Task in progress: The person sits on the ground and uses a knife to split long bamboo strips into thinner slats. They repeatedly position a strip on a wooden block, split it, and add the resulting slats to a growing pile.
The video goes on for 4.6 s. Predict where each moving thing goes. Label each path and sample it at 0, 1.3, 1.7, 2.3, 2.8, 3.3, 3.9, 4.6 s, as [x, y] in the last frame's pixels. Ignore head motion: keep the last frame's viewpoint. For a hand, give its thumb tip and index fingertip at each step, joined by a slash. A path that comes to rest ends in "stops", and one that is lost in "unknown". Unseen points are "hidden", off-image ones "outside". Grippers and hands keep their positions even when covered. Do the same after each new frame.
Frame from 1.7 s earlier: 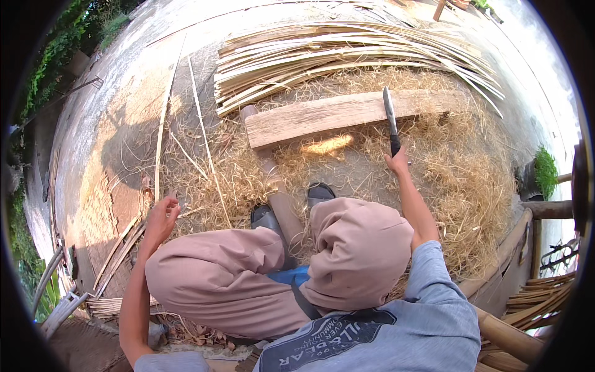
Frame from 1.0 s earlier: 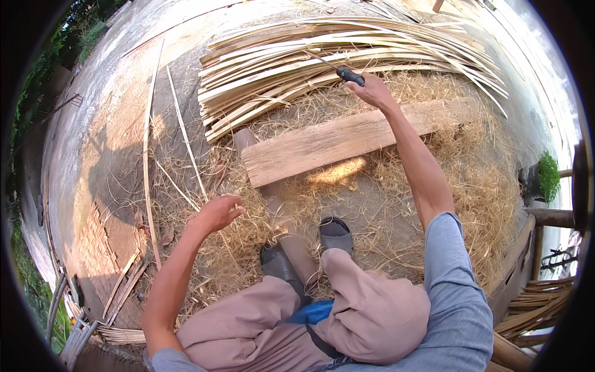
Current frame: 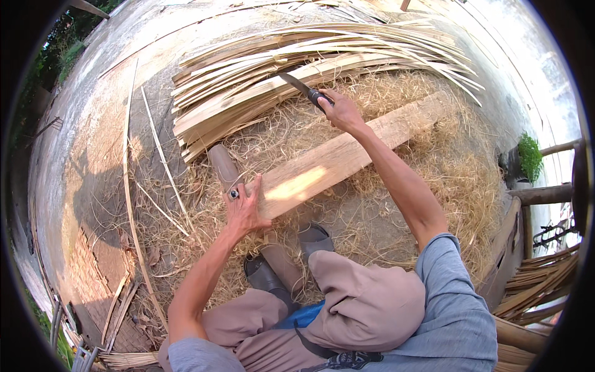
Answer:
black-handled knife: [305, 90] [388, 190] [390, 188] [395, 198] stops
bundle of wide bamboo strips: [297, 82] [299, 83] [307, 76] [316, 117] [299, 119] [249, 162] [273, 176] [372, 219]
thin bamboo tie: hidden hidden [331, 69] [340, 102] [328, 101] hidden hidden [402, 231]
left hand: [268, 228]/[257, 176] [223, 135]/[206, 111] [224, 122]/[204, 113] [194, 214]/[161, 221] [225, 185]/[187, 132] [294, 162]/[272, 124] [188, 276]/[170, 234] [149, 283]/[125, 260]
right hand: [319, 99]/[322, 93] [371, 215]/[390, 209] [373, 210]/[390, 204] [399, 151]/[379, 155] [332, 82]/[331, 87] [220, 156]/[215, 160] [379, 104]/[355, 91] [396, 115]/[365, 100]

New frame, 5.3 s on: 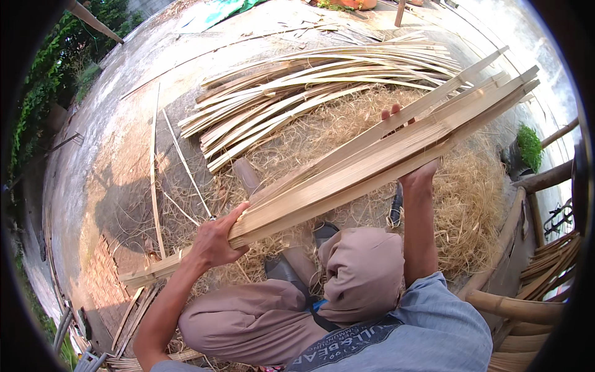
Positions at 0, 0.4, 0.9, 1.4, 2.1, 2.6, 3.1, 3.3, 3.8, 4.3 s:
black-handled knife: [397, 205] [397, 205] [399, 180] [409, 195] [288, 68] [281, 72] [310, 96] [310, 99] [386, 127] [405, 209]
bundle of wide bamboo strips: [344, 175] [303, 136] [314, 138] [324, 148] [314, 151] stops
tied bundle of fanned bamboo strips: [311, 79] [311, 79] [311, 79] [311, 79] [289, 83] [268, 92] [288, 111] [287, 117] [289, 124] [294, 122]
thin bamboo tie: [296, 166] [269, 159] [298, 145] [313, 155] [309, 152] stops
left hand: [246, 245]/[250, 199] [343, 132]/[333, 94] [270, 171]/[255, 156] [279, 178]/[270, 173] [294, 174]/[284, 166] [294, 176]/[282, 164] [259, 151]/[238, 131] [246, 148]/[233, 147] [252, 161]/[235, 142] [246, 197]/[236, 186]
right hand: [448, 132]/[412, 107] [434, 109]/[416, 100] [399, 204]/[412, 199] [418, 201]/[426, 203] [296, 72]/[298, 66] [291, 72]/[289, 72] [327, 106]/[321, 101] [330, 110]/[325, 102] [395, 157]/[395, 154] [398, 223]/[400, 223]

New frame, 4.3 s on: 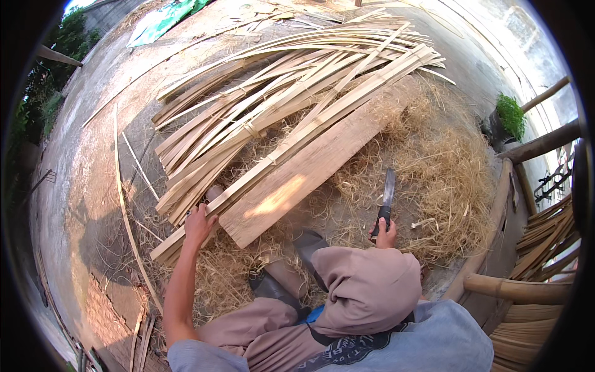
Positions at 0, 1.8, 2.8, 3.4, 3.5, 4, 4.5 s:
black-handled knife: [387, 203] [227, 65] [354, 192] [354, 204] stops
bundle of wide bamboo strips: [283, 152] [283, 152] [281, 155] [292, 155] [284, 164] [288, 174] [295, 182]
bunch of thin pale bamboo slats: [293, 39] [302, 28] hidden hidden hidden hidden hidden
thin bamboo tie: [272, 161] [272, 161] [272, 161] [292, 153] [283, 161] [276, 181] [299, 173]
left hand: [216, 217]/[204, 206] [284, 188]/[267, 175] [205, 230]/[197, 212] [182, 278]/[163, 259] [175, 295]/[153, 273] [211, 285]/[191, 266] [227, 267]/[216, 262]
right hand: [381, 217]/[383, 216] [235, 85]/[239, 86] [360, 219]/[367, 211] [367, 129]/[337, 140] [354, 108]/[328, 115] [336, 106]/[328, 110] [311, 174]/[312, 167]

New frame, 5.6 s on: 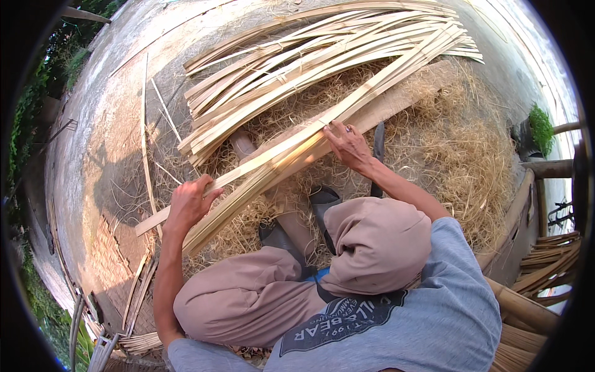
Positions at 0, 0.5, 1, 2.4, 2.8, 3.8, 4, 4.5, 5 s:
bundle of wide bamboo strips: [318, 133] [316, 133] [319, 133] [320, 134] [281, 112] [349, 119] [340, 119] [305, 137] [308, 97]
thin bamboo tie: [325, 125] [325, 121] [323, 128] hidden [356, 164] [288, 129] [276, 162] [282, 104] [265, 160]
left hand: [222, 191]/[208, 186] [222, 194]/[210, 188] [248, 223]/[221, 190] [229, 219]/[226, 199] [194, 178]/[197, 160] [251, 186]/[253, 174] [271, 223]/[251, 174] [238, 189]/[233, 154] [260, 173]/[268, 146]
right hand: [334, 141]/[327, 127] [333, 133]/[327, 128] [327, 138]/[332, 137] [379, 142]/[385, 144] [372, 194]/[381, 196] [284, 130]/[288, 144] [280, 162]/[286, 176] [302, 119]/[310, 137] [296, 126]/[308, 140]

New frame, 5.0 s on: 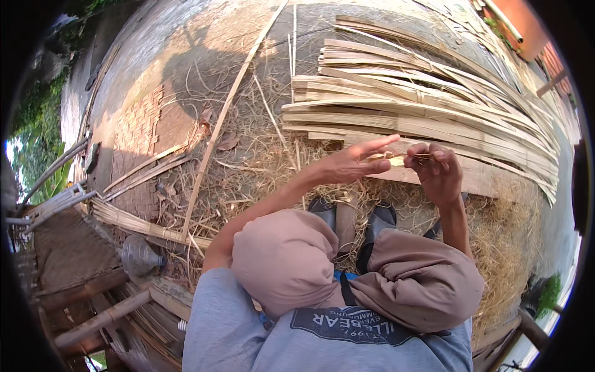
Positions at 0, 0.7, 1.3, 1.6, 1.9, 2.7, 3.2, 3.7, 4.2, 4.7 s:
black-handled knife: [443, 222] [443, 222] [443, 222] [443, 222] [441, 222] [475, 216] [460, 192] [396, 202] [404, 195] [487, 205]
thin bamboo tie: [400, 158] [187, 243] [192, 247] hidden hidden hidden hidden hidden hidden hidden
single long bamboo strip: hidden hidden hidden hidden [428, 133] [455, 165] [445, 176] [450, 172] [436, 175] [420, 174]
left hand: [389, 165]/[395, 145] [206, 229]/[204, 229] [244, 189]/[239, 184] [320, 116]/[319, 113] [329, 123]/[329, 115] [335, 166]/[323, 167] [330, 184]/[316, 197] [348, 185]/[332, 197] [305, 192]/[293, 203] [257, 195]/[247, 204]
right hand: [439, 152]/[438, 169] [398, 168]/[392, 180] [414, 145]/[407, 161] [455, 184]/[450, 186] [430, 231]/[439, 237] [458, 231]/[457, 234] [454, 195]/[450, 208] [403, 222]/[412, 229] [434, 204]/[435, 217] [479, 205]/[470, 220]

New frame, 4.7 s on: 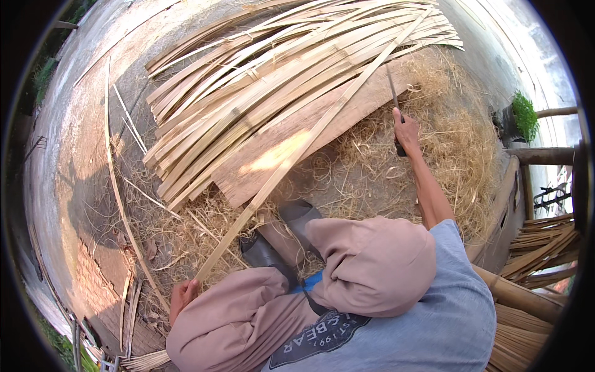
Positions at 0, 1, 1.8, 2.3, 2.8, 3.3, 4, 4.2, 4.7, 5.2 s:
black-handled knife: [396, 108] [382, 108] [384, 108] [366, 112] [298, 180] [330, 132] [375, 116] [303, 145] [365, 124] [224, 225]
single long bamboo strip: [311, 136] [316, 138] [318, 133] [310, 128] [335, 117] [339, 110] [341, 113] [329, 117] [322, 110] [327, 107]
left hand: [198, 275]/[200, 287] [203, 273]/[204, 287] [205, 259]/[204, 276] [211, 237]/[213, 251] [255, 209]/[254, 223] [256, 207]/[257, 223] [242, 209]/[248, 217] [237, 218]/[241, 226] [228, 211]/[227, 217] [321, 116]/[306, 117]
right hand: [389, 113]/[392, 132] [376, 117]/[380, 134] [374, 116]/[382, 132] [373, 113]/[382, 130] [314, 191]/[328, 191] [343, 151]/[354, 161] [360, 130]/[368, 146] [329, 153]/[343, 159] [365, 131]/[374, 143] [283, 233]/[280, 226]

